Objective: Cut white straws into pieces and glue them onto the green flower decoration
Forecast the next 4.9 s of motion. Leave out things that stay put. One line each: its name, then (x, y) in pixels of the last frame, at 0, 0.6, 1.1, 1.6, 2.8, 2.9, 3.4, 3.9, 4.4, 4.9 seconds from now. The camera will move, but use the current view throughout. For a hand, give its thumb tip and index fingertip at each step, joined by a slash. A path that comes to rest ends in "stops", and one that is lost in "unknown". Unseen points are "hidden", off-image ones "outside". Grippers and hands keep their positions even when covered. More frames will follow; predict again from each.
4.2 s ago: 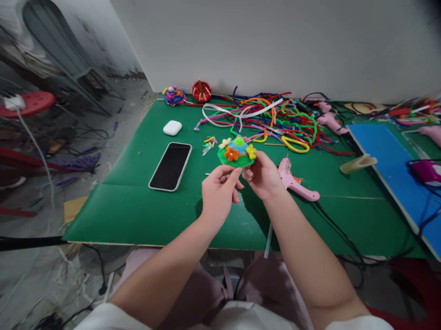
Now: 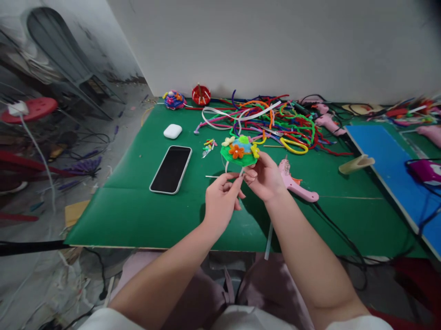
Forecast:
green flower decoration: (240, 151) (237, 146) (231, 149) (232, 150) (219, 145) (217, 144) (235, 160) (246, 168) (255, 172) (260, 176)
pink hot glue gun: (291, 183) (291, 183) (291, 183) (291, 183) (291, 183) (285, 183) (284, 198) (274, 231) (265, 228) (265, 230)
white straw piece: (242, 173) (230, 168) (224, 170) (224, 171) (208, 168) (207, 169) (227, 173) (238, 181) (247, 190) (250, 195)
left hand: (244, 177)/(242, 178) (209, 167)/(205, 161) (205, 162)/(211, 156) (217, 165)/(222, 159) (201, 154)/(201, 150) (200, 153)/(199, 149) (219, 163)/(221, 158) (229, 169)/(233, 166) (237, 175)/(242, 172) (240, 179)/(246, 176)
right hand: (253, 151)/(256, 159) (252, 150)/(255, 159) (248, 153)/(249, 160) (250, 154)/(249, 163) (288, 193)/(291, 173) (284, 195)/(288, 177) (289, 206)/(289, 191) (271, 219)/(271, 212) (265, 219)/(269, 219) (264, 220)/(268, 221)

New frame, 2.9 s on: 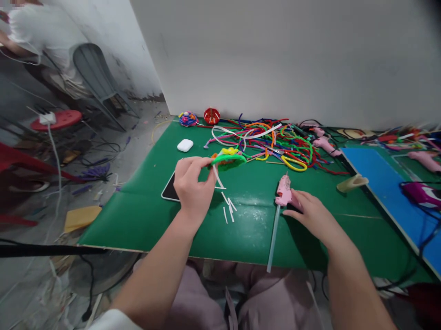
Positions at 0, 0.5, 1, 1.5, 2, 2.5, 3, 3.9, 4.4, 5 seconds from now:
green flower decoration: (229, 159) (242, 172) (252, 180) (260, 184) (264, 187) (265, 189) stops
pink hot glue gun: (286, 194) (284, 205) (276, 228) (269, 227) stops
white straw piece: (218, 179) (234, 184) (244, 191) (253, 199) (255, 203) (256, 205) stops
left hand: (214, 165)/(214, 162) (228, 174)/(230, 171) (237, 180)/(240, 178) (244, 186)/(248, 184) (247, 189)/(252, 186) stops
right hand: (285, 209)/(289, 191) (290, 219)/(290, 204) (274, 230)/(274, 222) (268, 229)/(272, 229) (267, 230)/(271, 232) (267, 230)/(272, 234) (267, 230)/(270, 232) (268, 228)/(272, 233) stops

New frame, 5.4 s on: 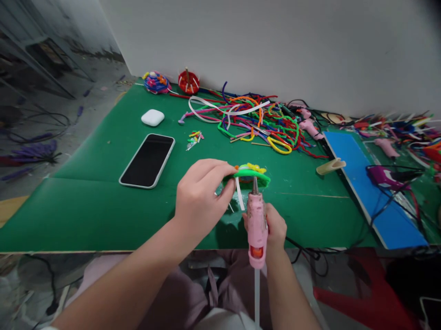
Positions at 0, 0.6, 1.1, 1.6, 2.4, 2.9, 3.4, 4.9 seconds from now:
green flower decoration: (252, 175) (252, 176) (252, 176) (247, 173) (246, 175) (220, 157) (211, 153) (180, 134)
pink hot glue gun: (256, 226) (257, 226) (257, 226) (277, 228) (300, 210) (288, 180) hidden (286, 181)
white straw piece: (239, 194) (239, 194) (239, 194) (235, 189) (236, 196) (208, 168) (202, 167) (169, 144)
left hand: (231, 176)/(237, 174) (231, 177)/(237, 174) (230, 176)/(237, 174) (227, 174)/(233, 170) (231, 180)/(238, 175) (201, 155)/(206, 151) (196, 153)/(200, 148) (161, 134)/(163, 130)
right hand: (249, 214)/(253, 219) (249, 213)/(252, 220) (251, 214)/(253, 220) (251, 214)/(258, 214) (268, 203)/(275, 206) (284, 189)/(291, 183) (231, 166)/(228, 146) (211, 173)/(207, 167)

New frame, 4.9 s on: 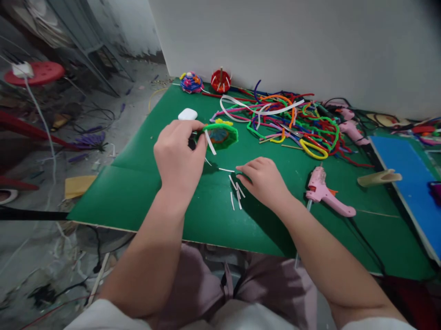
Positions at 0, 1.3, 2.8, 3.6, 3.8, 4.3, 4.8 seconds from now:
green flower decoration: (221, 134) (229, 137) (258, 147) stops
white straw piece: (210, 143) (219, 146) (248, 173) stops
left hand: (204, 133)/(206, 130) (213, 136)/(215, 133) (242, 158)/(249, 156) stops
right hand: (241, 174)/(237, 167) (233, 177)/(231, 181) (263, 175)/(263, 177) stops

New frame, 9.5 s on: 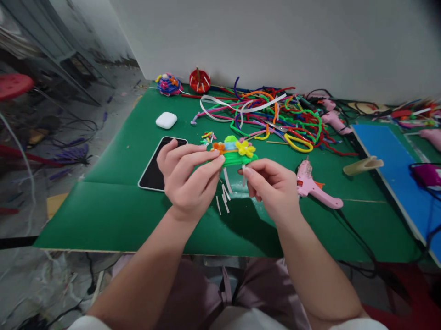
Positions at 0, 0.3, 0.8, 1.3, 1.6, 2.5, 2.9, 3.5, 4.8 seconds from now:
green flower decoration: (233, 151) (228, 149) (226, 148) (225, 148) (223, 147) (223, 148) (224, 151) (228, 152) (229, 152)
white straw piece: (227, 180) (223, 179) (221, 182) (220, 182) (218, 181) (219, 184) (220, 184) (224, 185) (227, 184)
white straw piece: (244, 175) (240, 173) (239, 177) (238, 177) (236, 174) (237, 176) (240, 179) (245, 189) (249, 188)
left hand: (221, 163)/(225, 163) (218, 163)/(220, 162) (209, 164)/(218, 165) (208, 163)/(216, 163) (207, 161)/(214, 162) (206, 164)/(215, 171) (208, 168)/(219, 177) (212, 168)/(222, 176) (214, 168)/(225, 176)
right hand: (244, 170)/(241, 177) (241, 172)/(238, 180) (237, 180)/(238, 188) (236, 181)/(234, 189) (232, 184)/(233, 192) (250, 167)/(245, 171) (244, 177)/(241, 177) (244, 175)/(242, 180) (245, 173)/(244, 175)

